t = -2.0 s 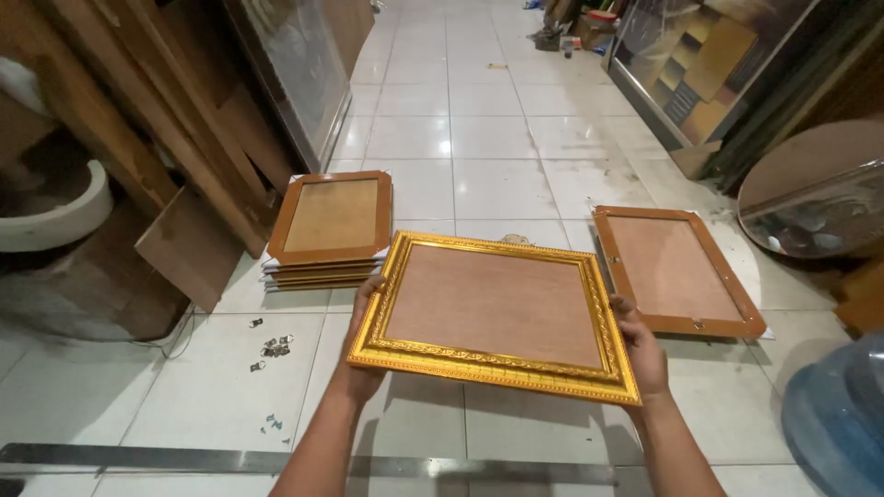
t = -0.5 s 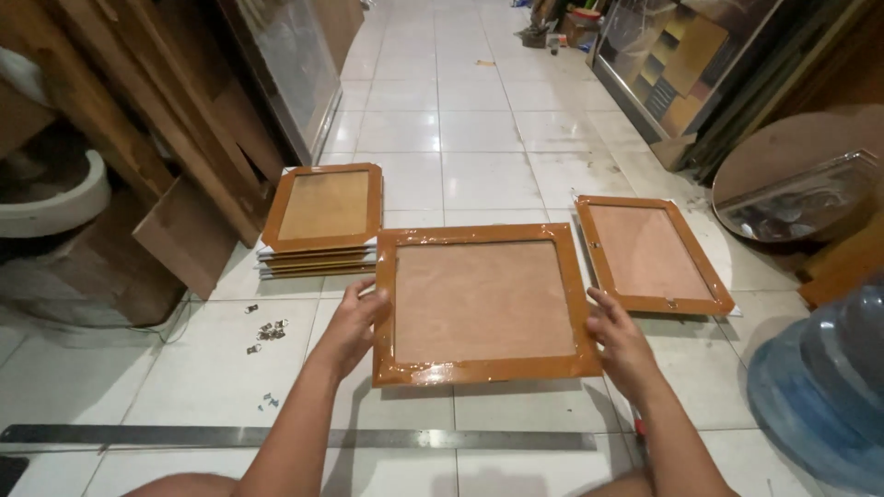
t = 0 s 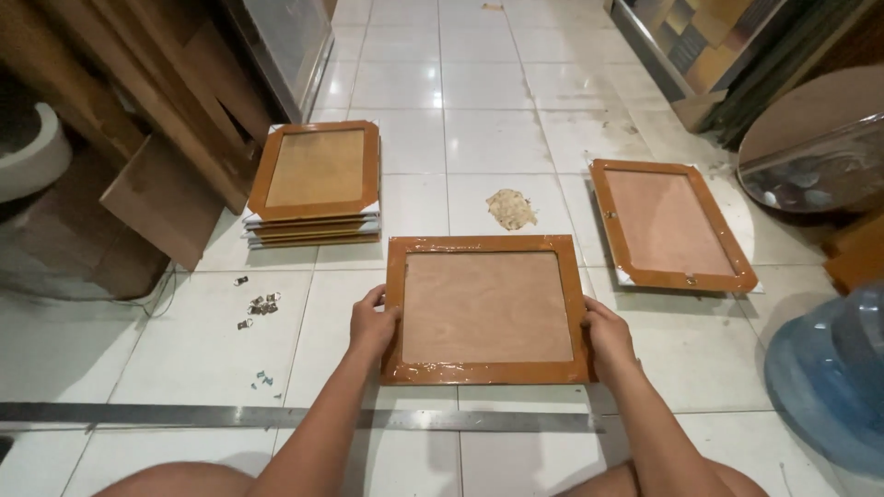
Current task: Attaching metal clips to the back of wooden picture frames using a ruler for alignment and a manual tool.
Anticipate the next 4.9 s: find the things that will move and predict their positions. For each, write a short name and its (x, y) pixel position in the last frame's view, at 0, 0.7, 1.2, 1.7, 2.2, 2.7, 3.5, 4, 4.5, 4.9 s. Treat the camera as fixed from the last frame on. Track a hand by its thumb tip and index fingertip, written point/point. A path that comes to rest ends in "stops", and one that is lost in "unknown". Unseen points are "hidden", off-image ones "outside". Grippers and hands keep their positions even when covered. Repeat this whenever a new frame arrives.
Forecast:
long steel ruler: (287, 417) (287, 417) (287, 417) (271, 420) (300, 336) (289, 343) (277, 345) (282, 344) stops
screwdriver with grey and red handle: (650, 409) (650, 409) (650, 409) (650, 409) (650, 409) hidden hidden (624, 373) (634, 338) (652, 340)
left hand: (401, 311)/(393, 286) (400, 313)/(384, 292) (440, 370)/(439, 338) (414, 430)/(431, 422) (373, 343)/(360, 340) (393, 338)/(380, 340) (385, 343)/(385, 336) stops
right hand: (576, 323)/(576, 294) (574, 318)/(572, 301) (600, 330)/(602, 313) (530, 430)/(528, 408) (588, 356)/(574, 332) (584, 336)/(582, 326) (620, 350)/(618, 330) (627, 354)/(628, 343) (603, 325)/(610, 296) (631, 324)/(623, 332)

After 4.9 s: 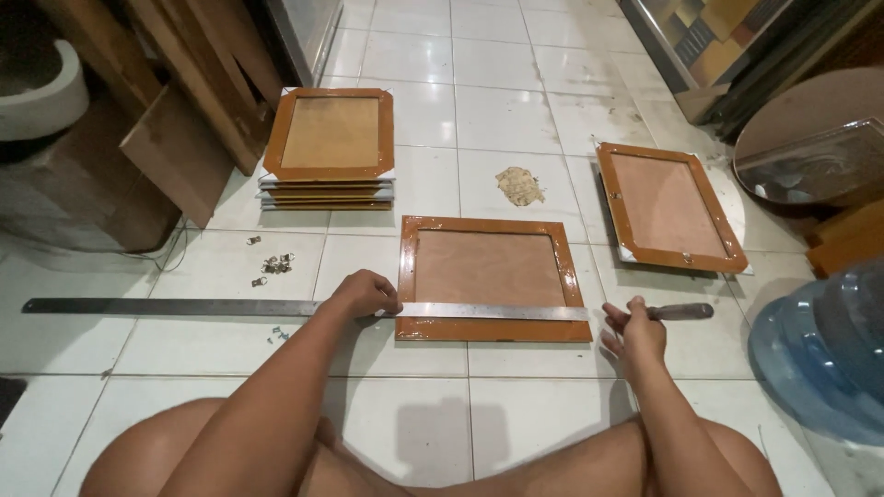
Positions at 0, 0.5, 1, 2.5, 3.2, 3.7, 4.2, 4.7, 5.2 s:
screwdriver with grey and red handle: (656, 313) (609, 316) (611, 316) (557, 318) (554, 317) (542, 319) stops
right hand: (636, 299)/(626, 308) (601, 308)/(598, 317) (601, 310)/(600, 315) (526, 305)/(520, 317) (522, 305)/(520, 320) (513, 312)/(511, 326) stops

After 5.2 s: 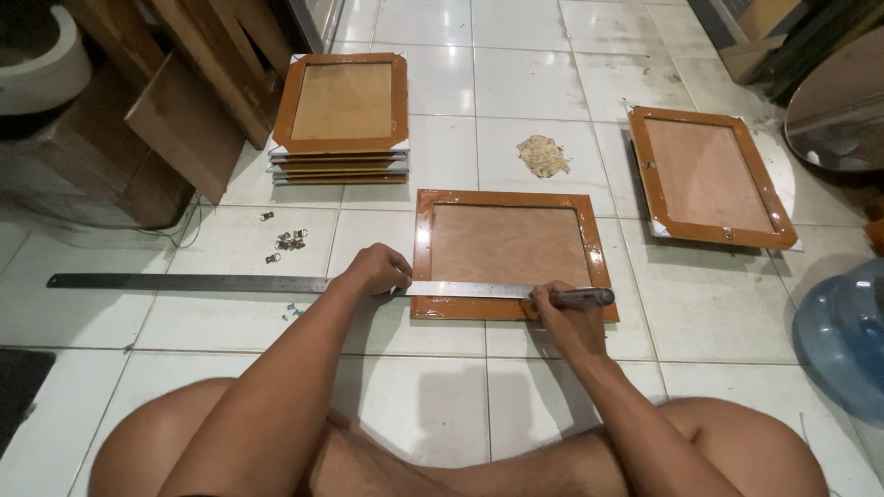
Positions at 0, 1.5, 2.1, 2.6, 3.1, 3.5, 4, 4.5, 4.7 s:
screwdriver with grey and red handle: (564, 298) (554, 295) (572, 287) (575, 285) (563, 289) (561, 289) (559, 287) (579, 291) (642, 291)
right hand: (535, 292)/(532, 305) (521, 284)/(520, 306) (535, 274)/(536, 302) (543, 276)/(537, 295) (535, 279)/(530, 302) (530, 282)/(529, 302) (526, 282)/(523, 304) (539, 283)/(532, 298) (607, 263)/(589, 280)

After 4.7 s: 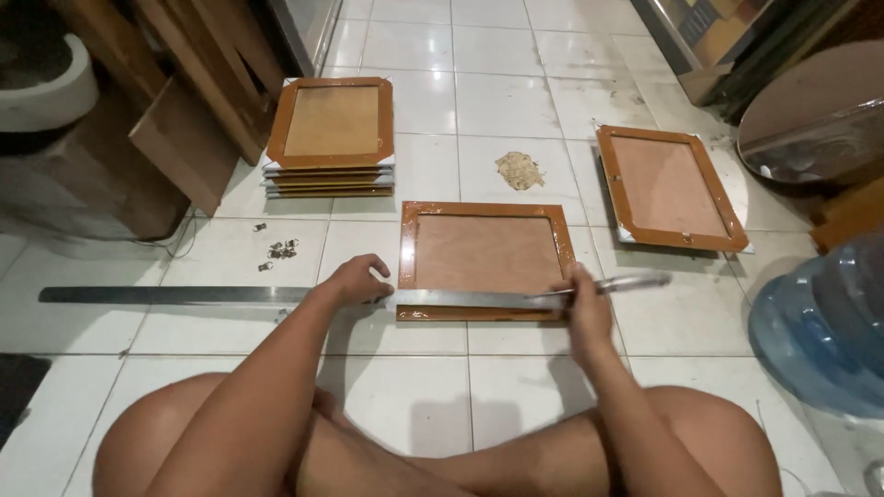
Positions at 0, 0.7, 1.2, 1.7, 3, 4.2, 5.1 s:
long steel ruler: (304, 295) (301, 343) stops
screwdriver with grey and red handle: (605, 287) (562, 282) (594, 277) (383, 287) (303, 270) (534, 288) (535, 283)
small metal hanger clip: hidden hidden hidden hidden (247, 257) (501, 302) (499, 298)
left hand: (390, 292)/(387, 277) (406, 350)/(393, 323) (359, 300)/(353, 282) (237, 278)/(245, 275) (237, 263)/(245, 257) (497, 302)/(492, 300) (497, 302)/(495, 297)
right hand: (573, 263)/(558, 280) (560, 297)/(562, 303) (572, 292)/(583, 273) (359, 297)/(367, 270) (293, 293)/(302, 289) (502, 299)/(505, 299) (515, 288)/(518, 290)

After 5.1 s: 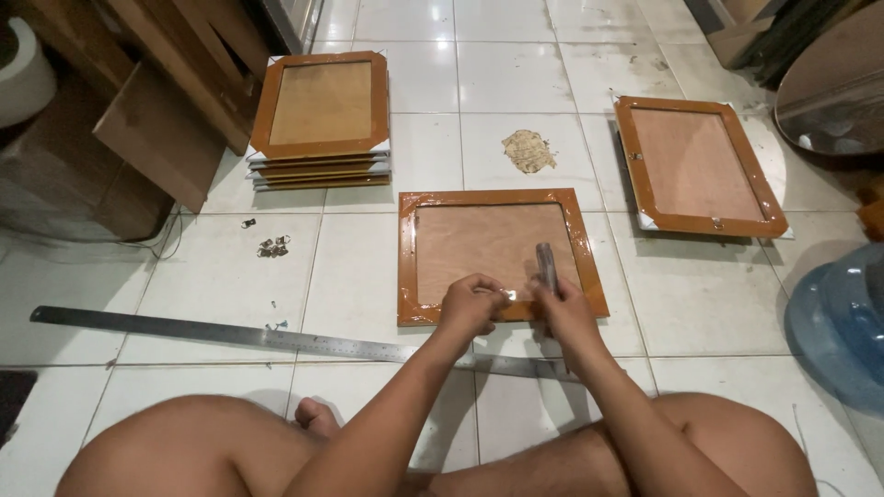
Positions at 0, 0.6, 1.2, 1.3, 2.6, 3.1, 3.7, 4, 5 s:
right hand: (527, 286)/(530, 285) (548, 280)/(588, 230) (543, 281)/(578, 231) (543, 280)/(578, 231) (557, 273)/(598, 224) (547, 276)/(580, 226) (545, 276)/(579, 225) (546, 276)/(577, 225) (556, 274)/(590, 225)

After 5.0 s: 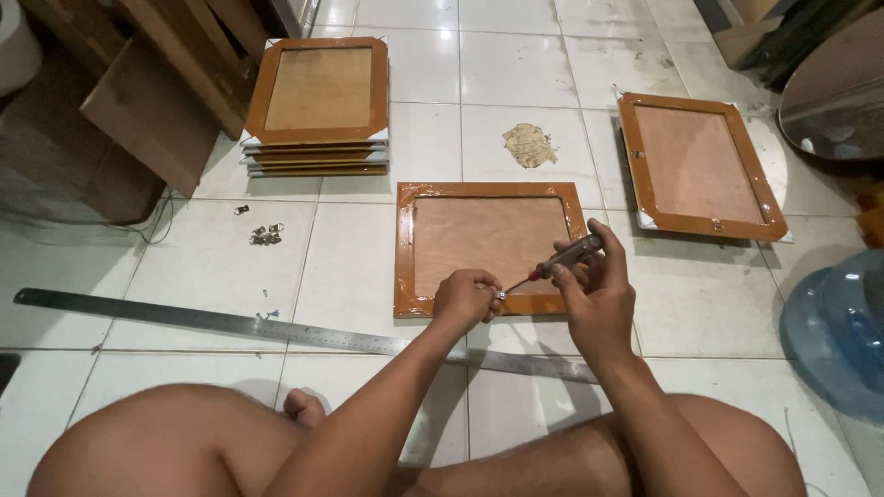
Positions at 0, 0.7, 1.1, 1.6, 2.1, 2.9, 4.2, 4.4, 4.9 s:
right hand: (555, 270)/(592, 222) (554, 265)/(589, 215) (543, 269)/(571, 218) (544, 267)/(572, 216) (541, 271)/(567, 219) (560, 258)/(595, 216) (569, 255)/(607, 212) stops

